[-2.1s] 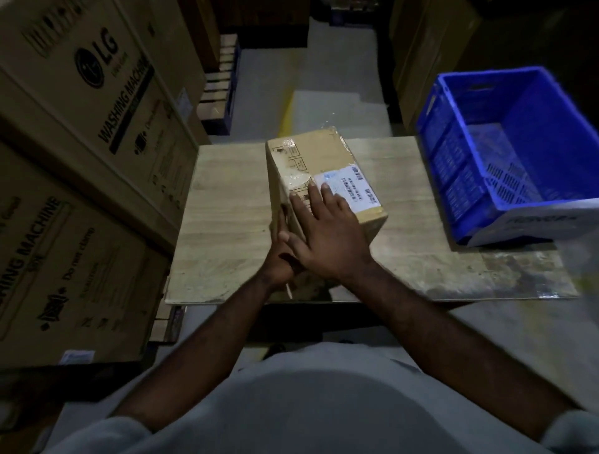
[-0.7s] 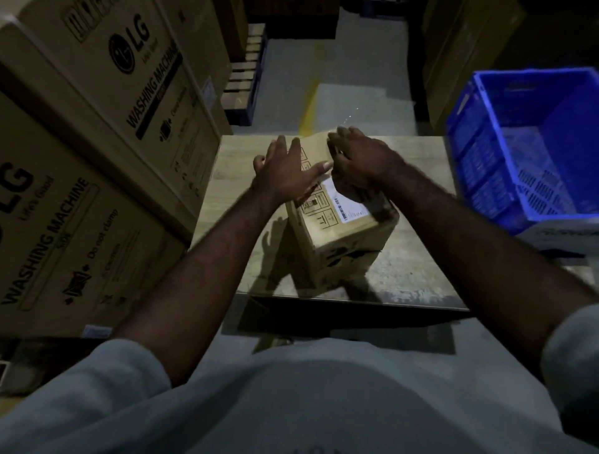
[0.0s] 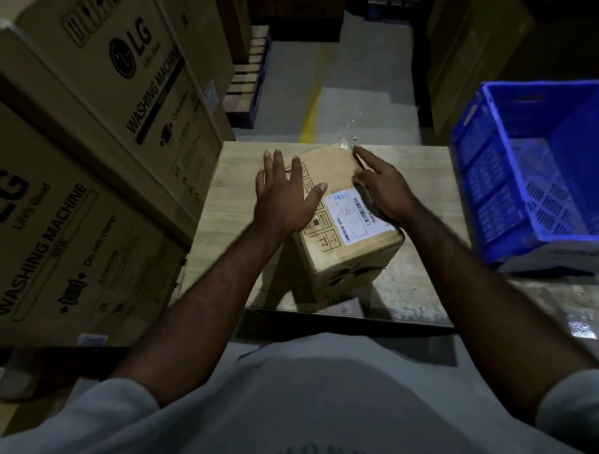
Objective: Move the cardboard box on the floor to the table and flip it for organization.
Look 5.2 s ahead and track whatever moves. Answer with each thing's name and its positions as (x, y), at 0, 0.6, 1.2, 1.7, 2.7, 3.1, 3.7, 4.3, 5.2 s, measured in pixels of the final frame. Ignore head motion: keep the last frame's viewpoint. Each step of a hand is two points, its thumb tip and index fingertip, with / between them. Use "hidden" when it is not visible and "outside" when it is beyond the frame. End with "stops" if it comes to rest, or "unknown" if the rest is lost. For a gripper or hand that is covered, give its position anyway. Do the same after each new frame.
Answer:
torn cardboard box with white label: (342, 217) (336, 206) (306, 207) (289, 200) (321, 219) (321, 219) (323, 220) (325, 219) (342, 188)
left hand: (321, 183)/(294, 157) (363, 256)/(374, 203) (343, 243)/(322, 178) (302, 186)/(263, 147) (301, 229)/(297, 204) (300, 226)/(297, 204) (297, 207)/(277, 178) (293, 205)/(253, 184) (334, 142)/(310, 111)
right hand: (358, 174)/(353, 152) (390, 241)/(378, 237) (378, 230)/(365, 243) (365, 204)/(375, 198) (352, 229)/(357, 207) (352, 227)/(355, 203) (354, 184)/(352, 163) (366, 177)/(376, 179) (389, 230)/(393, 229)

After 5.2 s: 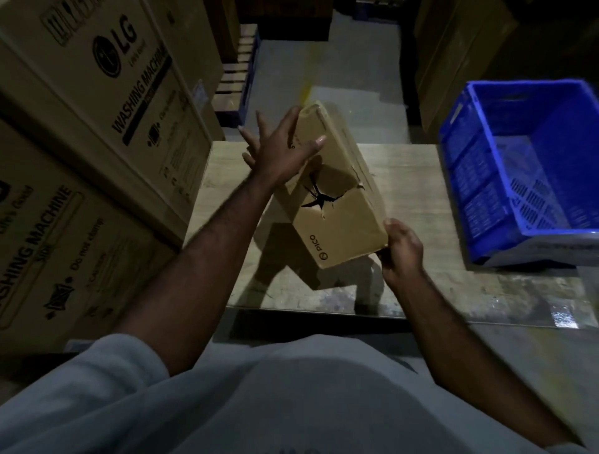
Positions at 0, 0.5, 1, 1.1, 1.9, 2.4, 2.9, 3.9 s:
torn cardboard box with white label: (332, 187) (347, 194) (349, 197) (348, 199) (384, 218) (418, 222) (566, 196) outside
left hand: (323, 142)/(299, 110) (360, 181)/(330, 124) (359, 194)/(341, 153) (361, 194)/(339, 153) (355, 204)/(316, 159) (384, 225)/(337, 157) (523, 206)/(446, 108) outside
right hand: (380, 228)/(383, 227) (355, 230)/(378, 221) (422, 173)/(427, 167) (419, 176)/(426, 169) (421, 196)/(431, 181) (441, 241)/(490, 177) (560, 213)/outside outside

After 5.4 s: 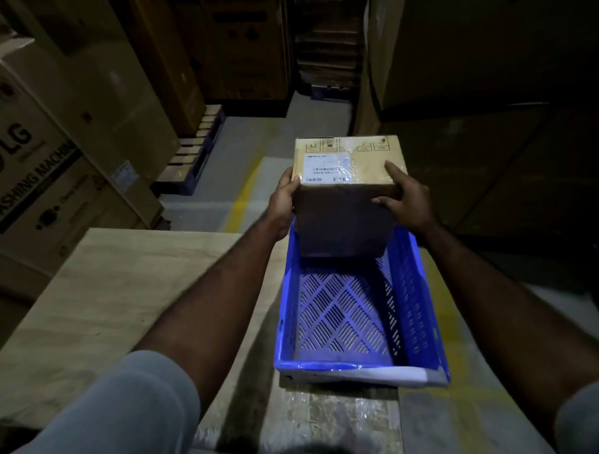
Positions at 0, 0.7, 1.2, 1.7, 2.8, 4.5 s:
torn cardboard box with white label: (346, 195) (345, 208) (346, 208) (343, 207) (343, 207) hidden
left hand: (300, 183)/(307, 173) (300, 192)/(300, 184) (304, 204)/(298, 202) (331, 297)/(315, 272) outside/(174, 450) outside
right hand: (375, 204)/(387, 167) (374, 216)/(381, 180) (376, 227)/(394, 183) (353, 300)/(364, 263) outside/(164, 438) unknown

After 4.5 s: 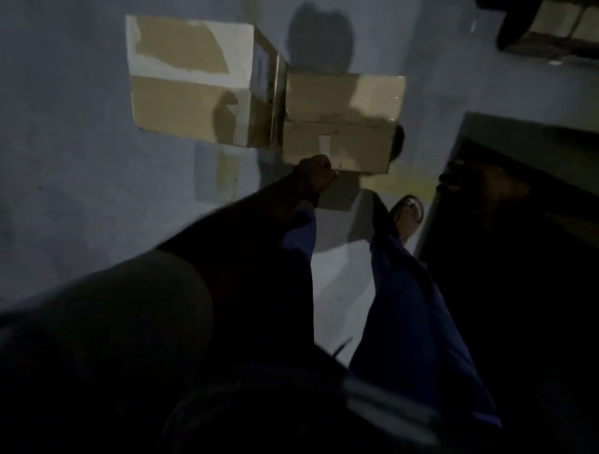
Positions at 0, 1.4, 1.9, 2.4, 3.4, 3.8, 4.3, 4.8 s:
taped PICO cardboard box with peeled patches: (342, 124) (358, 100) (449, 132) hidden hidden hidden hidden hidden
left hand: (337, 172)/(327, 174) (311, 86)/(274, 76) (324, 66)/(241, 40) outside unknown

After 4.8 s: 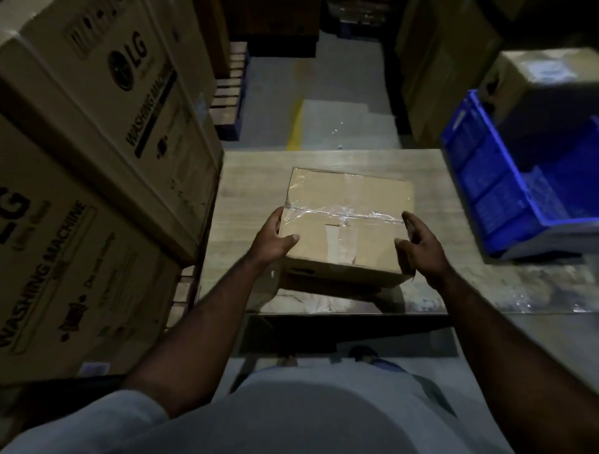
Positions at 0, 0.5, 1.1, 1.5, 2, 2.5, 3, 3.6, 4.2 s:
taped PICO cardboard box with peeled patches: (346, 227) (350, 222) (368, 215) (367, 214) (363, 215) (376, 210) (367, 210) stops
left hand: (299, 243)/(291, 216) (304, 235)/(290, 209) (320, 235)/(303, 212) (324, 241)/(301, 214) (318, 259)/(308, 254) (316, 195)/(306, 218) (307, 177)/(299, 192) (331, 205)/(306, 197) (321, 238)/(306, 232)
right hand: (399, 244)/(406, 215) (399, 228)/(400, 209) (417, 222)/(418, 199) (416, 217)/(418, 196) (408, 254)/(422, 217) (428, 201)/(443, 173) (419, 181)/(425, 165) (421, 187)/(427, 166) (419, 236)/(423, 193)

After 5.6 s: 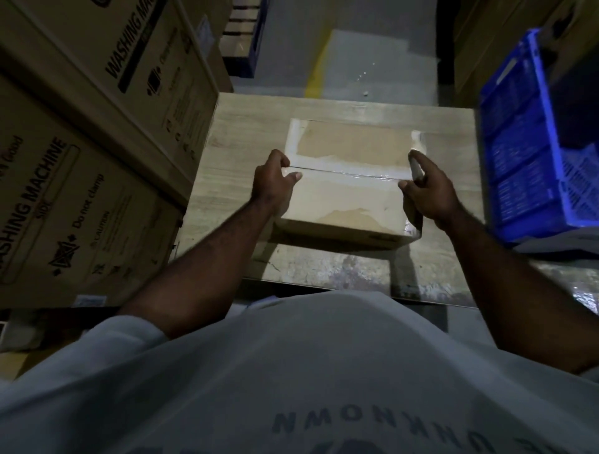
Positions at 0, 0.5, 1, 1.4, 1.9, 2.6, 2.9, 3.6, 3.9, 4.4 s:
taped PICO cardboard box with peeled patches: (350, 183) (351, 184) (350, 184) (355, 177) (349, 176) (351, 166) (349, 163) (347, 162) (366, 158) (387, 146)
left hand: (298, 173)/(286, 167) (300, 178)/(285, 163) (295, 232)/(281, 222) (291, 200)/(289, 194) (276, 148)/(274, 143) (287, 140)/(280, 158) (290, 130)/(279, 157) (280, 177)/(284, 190) (295, 165)/(290, 185) (320, 161)/(317, 176)
right hand: (399, 182)/(411, 152) (401, 180)/(410, 157) (386, 245)/(409, 217) (403, 210)/(414, 201) (421, 158)/(424, 147) (423, 133)/(415, 148) (419, 127)/(416, 147) (424, 146)/(418, 150) (453, 155)/(445, 149) (388, 133)/(405, 108)

